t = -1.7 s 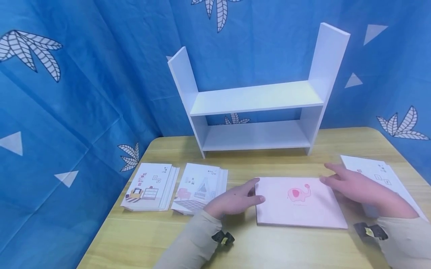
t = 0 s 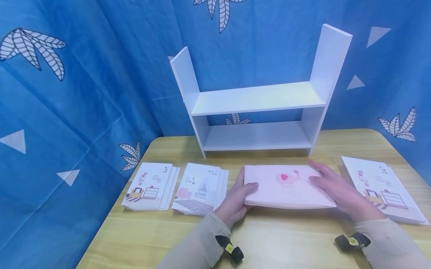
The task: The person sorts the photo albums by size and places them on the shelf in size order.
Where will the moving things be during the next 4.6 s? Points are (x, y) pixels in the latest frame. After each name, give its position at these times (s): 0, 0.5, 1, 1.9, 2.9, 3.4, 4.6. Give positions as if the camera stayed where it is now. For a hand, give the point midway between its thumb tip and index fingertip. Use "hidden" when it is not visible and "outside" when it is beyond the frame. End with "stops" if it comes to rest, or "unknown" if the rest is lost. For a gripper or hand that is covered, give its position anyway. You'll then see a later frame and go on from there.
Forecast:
large pink elephant albums: (288, 187) (285, 181) (271, 161) (260, 117) (254, 91) (255, 94) (254, 96)
left hand: (249, 176) (245, 170) (230, 154) (219, 109) (221, 83) (222, 87) (227, 93)
right hand: (308, 169) (308, 163) (307, 148) (296, 104) (281, 79) (280, 83) (277, 87)

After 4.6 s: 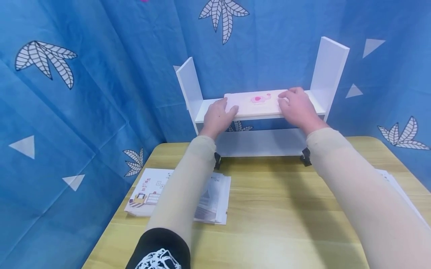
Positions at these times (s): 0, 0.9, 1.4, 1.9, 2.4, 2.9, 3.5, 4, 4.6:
small albums with tower cover: (212, 198) (212, 198) (212, 198) (212, 198) (208, 194) (206, 196) (209, 196) (212, 194) (224, 183)
left hand: (229, 101) (219, 117) (193, 143) (189, 162) (189, 168) (191, 170) (192, 172) (197, 171) (205, 167)
right hand: (278, 96) (287, 107) (281, 128) (246, 168) (231, 188) (232, 189) (226, 191) (225, 189) (236, 178)

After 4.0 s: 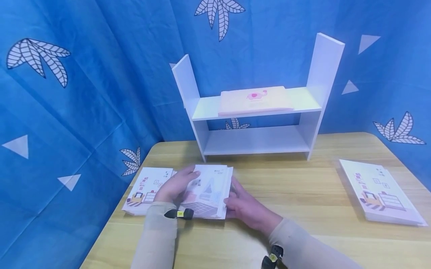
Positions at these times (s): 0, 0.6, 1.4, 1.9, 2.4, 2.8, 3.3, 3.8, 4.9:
small albums with tower cover: (207, 191) (219, 180) (227, 163) (224, 144) (224, 135) (222, 135) stops
left hand: (194, 169) (203, 165) (211, 159) (205, 146) (205, 140) (204, 144) (201, 147) (200, 149) (174, 153)
right hand: (222, 187) (233, 175) (244, 161) (240, 143) (237, 136) (234, 137) (232, 140) (234, 141) (254, 165)

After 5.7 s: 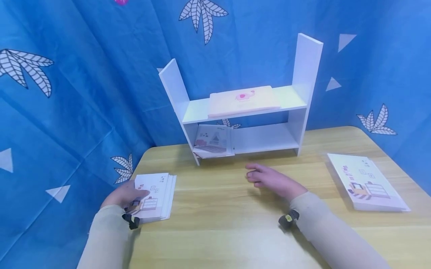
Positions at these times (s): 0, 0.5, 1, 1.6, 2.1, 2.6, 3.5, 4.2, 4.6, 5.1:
small albums with yellow truck cover: (151, 197) (180, 192) (222, 185) (231, 182) (232, 182) (233, 183) (233, 180) (237, 169) (242, 163) (245, 151)
left hand: (140, 189) (172, 185) (212, 177) (220, 175) (221, 175) (221, 174) (223, 170) (222, 161) (224, 157) (228, 149)
right hand: (244, 171) (245, 173) (247, 174) (253, 169) (256, 168) (256, 169) (253, 170) (252, 162) (258, 156) (260, 144)

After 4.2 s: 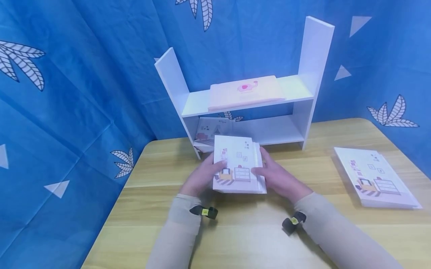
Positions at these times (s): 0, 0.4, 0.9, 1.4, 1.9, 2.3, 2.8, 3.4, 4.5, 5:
small albums with yellow truck cover: (238, 164) (244, 158) (246, 146) (244, 129) (244, 128) (242, 129) stops
small albums with yellow truck cover: (374, 178) (374, 178) (374, 178) (374, 178) (374, 178) (374, 178) (374, 178) (374, 178) (374, 178) (365, 178)
left hand: (223, 156) (225, 152) (229, 144) (230, 125) (230, 126) (227, 127) (227, 128) (232, 136) (252, 157) (258, 163)
right hand: (254, 157) (260, 151) (262, 139) (256, 123) (255, 122) (251, 126) (251, 126) (254, 122) (310, 142) unknown

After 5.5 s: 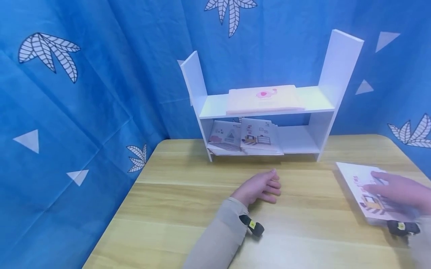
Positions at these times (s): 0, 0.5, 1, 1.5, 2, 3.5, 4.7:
small albums with yellow truck cover: (376, 194) (328, 191) (293, 191) (295, 186) (290, 182) (293, 150) (291, 132)
left hand: (277, 176) (278, 183) (276, 184) (280, 177) (276, 175) (271, 144) (274, 126)
right hand: (370, 179) (321, 178) (287, 181) (291, 179) (306, 166) (309, 138) (293, 119)

